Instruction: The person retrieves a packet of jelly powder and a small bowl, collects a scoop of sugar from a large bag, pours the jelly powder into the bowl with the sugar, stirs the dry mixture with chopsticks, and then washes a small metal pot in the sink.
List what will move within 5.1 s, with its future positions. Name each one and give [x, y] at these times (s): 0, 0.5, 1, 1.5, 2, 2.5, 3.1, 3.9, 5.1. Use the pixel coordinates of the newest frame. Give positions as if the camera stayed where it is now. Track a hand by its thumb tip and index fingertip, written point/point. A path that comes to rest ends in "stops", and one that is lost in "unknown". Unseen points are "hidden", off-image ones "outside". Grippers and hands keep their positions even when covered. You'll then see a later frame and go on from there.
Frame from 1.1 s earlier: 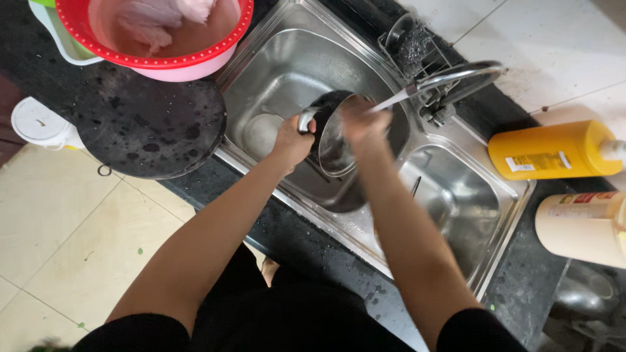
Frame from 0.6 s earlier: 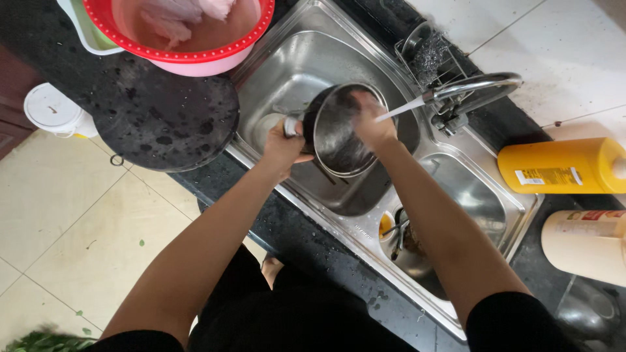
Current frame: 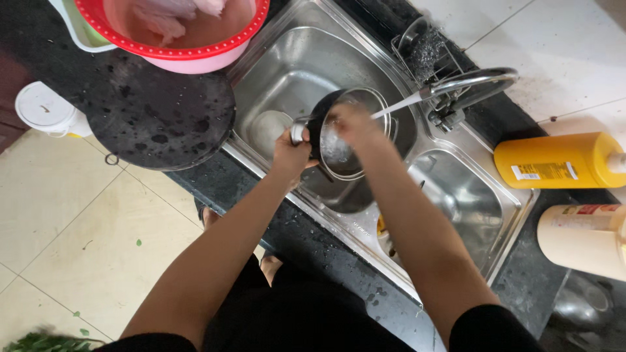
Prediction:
small metal pot with black exterior: [349, 134] [346, 128] [335, 127] [331, 119] [312, 103] [321, 59] [314, 97] [328, 156] outside
left hand: [310, 145]/[308, 135] [306, 146]/[305, 135] [295, 142]/[291, 129] [287, 140]/[280, 124] [269, 122]/[266, 111] [279, 111]/[284, 114] [270, 127]/[273, 124] [288, 192]/[292, 198] outside
right hand: [329, 107]/[328, 105] [341, 95]/[336, 95] [352, 143]/[348, 137] [313, 251]/[341, 203] [343, 137]/[338, 137] [347, 113]/[355, 120] [448, 135]/[456, 128] [378, 128]/[359, 133] [201, 89]/[218, 83]

